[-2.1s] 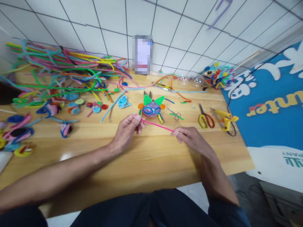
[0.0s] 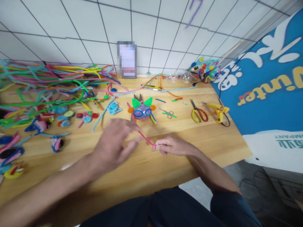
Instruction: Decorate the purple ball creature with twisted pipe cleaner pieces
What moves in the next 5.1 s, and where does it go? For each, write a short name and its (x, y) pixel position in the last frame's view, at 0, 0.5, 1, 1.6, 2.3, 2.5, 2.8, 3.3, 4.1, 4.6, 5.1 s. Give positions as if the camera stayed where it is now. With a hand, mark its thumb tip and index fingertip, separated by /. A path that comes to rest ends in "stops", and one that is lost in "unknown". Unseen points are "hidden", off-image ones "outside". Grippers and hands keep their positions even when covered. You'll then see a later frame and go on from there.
hot pink pipe cleaner: (141, 134) (128, 140) (117, 146) (117, 155) (153, 141) (152, 139) (154, 140) (155, 144) (153, 138) (153, 137) (157, 140)
left hand: (138, 138)/(139, 132) (149, 151)/(145, 155) (149, 141)/(145, 150) (153, 143)/(154, 147) (153, 144)/(152, 148) (152, 142)/(151, 148) (155, 146)/(154, 148) (156, 150)/(155, 156) (152, 141)/(152, 147) (154, 143)/(153, 148) (154, 146)/(157, 153)
right hand: (157, 148)/(157, 155) (152, 151)/(156, 157) (159, 131)/(157, 133) (154, 137)/(153, 139) (157, 132)/(155, 130) (158, 133)/(154, 128) (156, 134)/(156, 134) (156, 134)/(157, 136) (162, 129)/(161, 132) (156, 135)/(152, 139) (162, 130)/(159, 137)

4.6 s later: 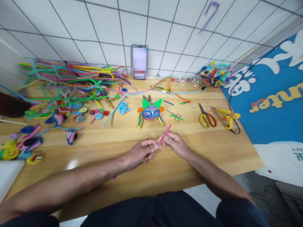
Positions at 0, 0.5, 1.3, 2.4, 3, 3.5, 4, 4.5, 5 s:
hot pink pipe cleaner: (160, 138) (165, 141) (181, 126) (182, 127) (175, 85) (170, 96) stops
left hand: (162, 144)/(159, 149) (162, 147)/(164, 154) (159, 144)/(160, 151) (160, 148)/(153, 157) (157, 148)/(146, 156) (130, 101)/(127, 90) (88, 73)/(94, 69) (100, 85)/(102, 81) (98, 83)/(102, 80)
right hand: (164, 136)/(159, 140) (170, 132)/(166, 138) (187, 121)/(183, 125) (181, 122)/(179, 127) (179, 91)/(180, 92) (172, 117)/(172, 112) (167, 130)/(163, 131) stops

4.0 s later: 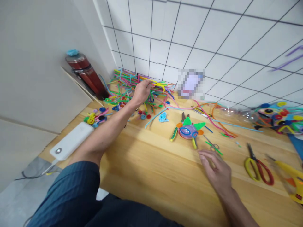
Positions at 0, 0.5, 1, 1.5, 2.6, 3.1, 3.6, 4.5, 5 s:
left hand: (150, 84)/(154, 82) (152, 93)/(154, 91) (151, 92)/(154, 90) (154, 95)/(157, 81) (154, 94)/(156, 88) (161, 85)/(155, 85) unknown

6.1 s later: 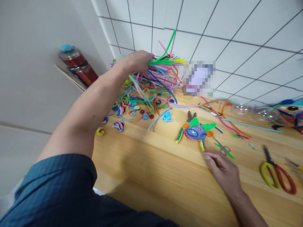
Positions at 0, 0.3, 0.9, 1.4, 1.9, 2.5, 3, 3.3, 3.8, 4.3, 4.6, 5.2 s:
bundle of multicolored pipe cleaners: (148, 66) (145, 81) (145, 83) (144, 83) (142, 84) stops
left hand: (144, 68)/(150, 63) (144, 82)/(150, 75) (153, 86)/(154, 87) (151, 87)/(154, 81) (154, 85)/(156, 88) (156, 87)/(156, 87) (157, 87)/(156, 87) (156, 87)/(156, 87) (158, 89)/(157, 89) (157, 89)/(157, 89) (157, 89)/(157, 89) (157, 89)/(156, 85)
right hand: (207, 156)/(204, 156) (207, 156)/(203, 156) (207, 156)/(204, 156) (207, 156)/(204, 156) (220, 150)/(216, 151) (181, 83)/(180, 85) (170, 82)/(169, 82) (168, 82)/(168, 82) (162, 79)/(162, 79) (161, 81)/(161, 85) (163, 85)/(163, 85) (162, 82)/(161, 80)

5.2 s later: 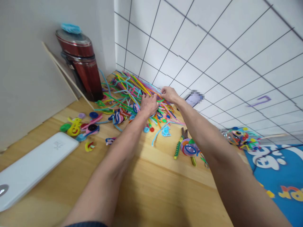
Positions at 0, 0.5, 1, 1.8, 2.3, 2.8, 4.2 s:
light pink pipe cleaner: hidden hidden hidden (160, 95) (158, 89) (156, 79) (153, 76)
light blue and orange pipe cleaner pair: (156, 91) (157, 91) (157, 92) (158, 90) (163, 81) (163, 69) (156, 62)
left hand: (157, 102)/(156, 97) (158, 102)/(158, 95) (158, 102)/(158, 96) (158, 102)/(159, 95) (158, 103)/(158, 99) (158, 104)/(157, 101) (160, 105)/(165, 103)
right hand: (162, 96)/(160, 94) (162, 95)/(160, 95) (160, 98)/(161, 99) (161, 96)/(162, 97) (162, 90)/(167, 90) (162, 78)/(163, 81) (150, 68)/(150, 74)

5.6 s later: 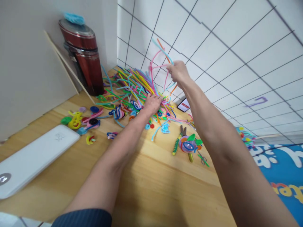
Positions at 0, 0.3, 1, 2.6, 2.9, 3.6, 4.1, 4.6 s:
light pink pipe cleaner: (160, 67) (161, 63) (170, 73) (196, 180) (201, 190) (183, 178) (185, 178) (186, 168)
light blue and orange pipe cleaner pair: (170, 61) (171, 56) (179, 66) (233, 179) (228, 184) (206, 188) (204, 192) (213, 190)
left hand: (159, 101)/(163, 99) (159, 100)/(163, 99) (159, 101)/(160, 99) (173, 129)/(166, 125) (190, 200)/(177, 192) (171, 174)/(161, 176) (178, 171)/(168, 172) (178, 168)/(168, 163)
right hand: (164, 63)/(164, 71) (169, 58)/(170, 61) (179, 67)/(183, 74) (227, 181)/(225, 193) (223, 188)/(222, 199) (206, 190)/(203, 193) (207, 193)/(200, 190) (217, 190)/(211, 185)

